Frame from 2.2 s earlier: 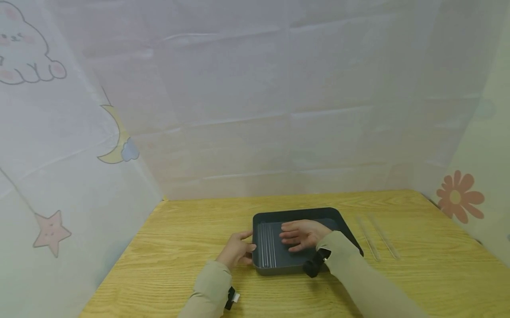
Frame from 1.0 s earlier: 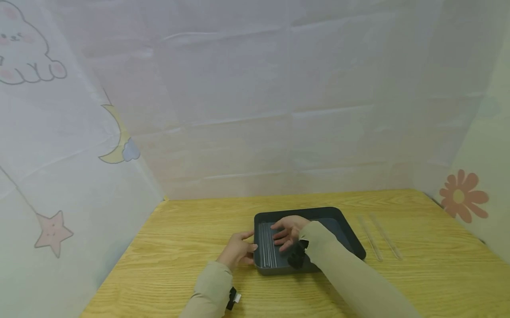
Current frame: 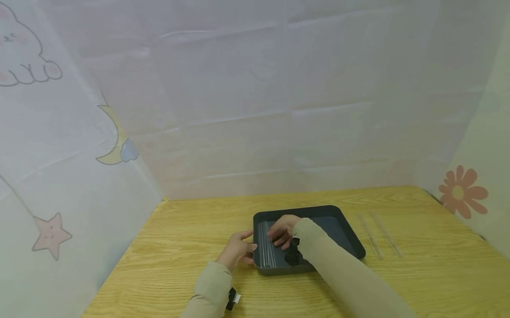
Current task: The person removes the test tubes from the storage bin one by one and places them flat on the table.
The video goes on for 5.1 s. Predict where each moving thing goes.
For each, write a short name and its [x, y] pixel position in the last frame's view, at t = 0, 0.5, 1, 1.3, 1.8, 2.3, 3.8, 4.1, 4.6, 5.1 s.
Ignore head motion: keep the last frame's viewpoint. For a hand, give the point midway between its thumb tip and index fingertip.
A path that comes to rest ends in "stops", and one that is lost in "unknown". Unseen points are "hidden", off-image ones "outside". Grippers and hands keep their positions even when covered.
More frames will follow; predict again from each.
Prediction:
clear glass test tube: [271, 244] [272, 243] [285, 236] [291, 236] [300, 237] [309, 236] [343, 233] [351, 234] [367, 235] [388, 236]
right hand: [274, 235] [275, 232] [286, 224] [291, 224] [299, 223] [308, 223] [342, 221] [349, 221] [362, 220] [387, 220]

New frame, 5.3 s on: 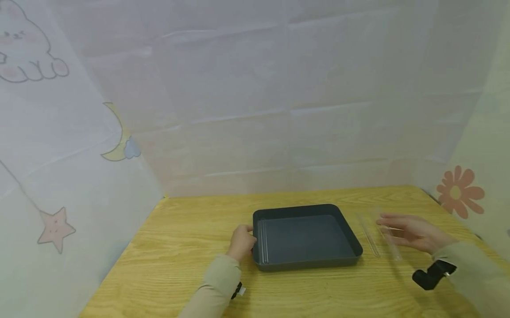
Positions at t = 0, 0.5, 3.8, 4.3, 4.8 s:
clear glass test tube: [387, 234] [394, 234] hidden [397, 230] [397, 230]
right hand: [385, 218] [396, 218] unknown

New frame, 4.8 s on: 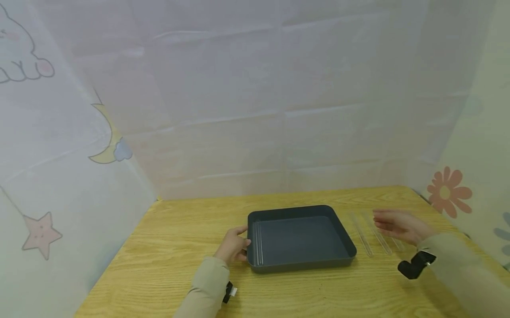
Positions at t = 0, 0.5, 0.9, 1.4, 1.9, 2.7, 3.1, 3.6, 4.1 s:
right hand: [380, 214] [370, 215] [357, 216] [334, 216] [312, 217] [298, 218] [292, 219] [278, 228] [271, 229]

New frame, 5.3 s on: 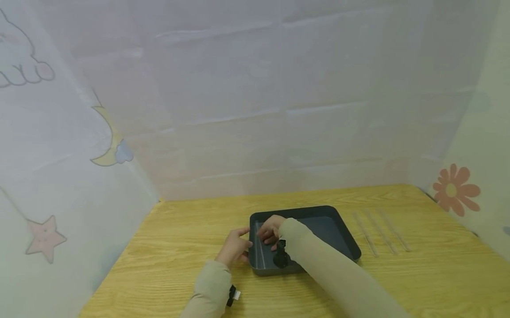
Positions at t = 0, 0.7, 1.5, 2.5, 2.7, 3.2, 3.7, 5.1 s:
clear glass test tube: [261, 245] [270, 241] [289, 236] [309, 237] [313, 236] [321, 237] [329, 237] [353, 238]
right hand: [263, 236] [268, 233] [290, 221] [310, 218] [313, 217] [322, 218] [329, 218] [355, 220]

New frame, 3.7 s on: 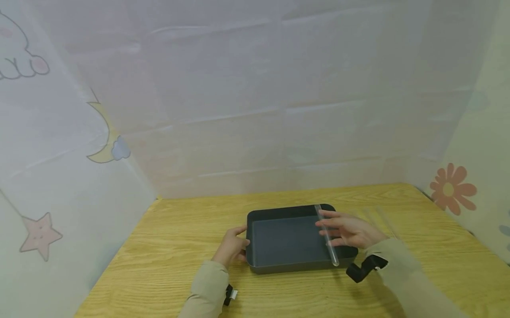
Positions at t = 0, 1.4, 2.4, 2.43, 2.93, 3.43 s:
clear glass test tube: [327, 235] [350, 236] [370, 238] [372, 238] [385, 237] [396, 236]
right hand: [327, 217] [352, 219] [372, 222] [373, 222] [381, 218] [398, 220]

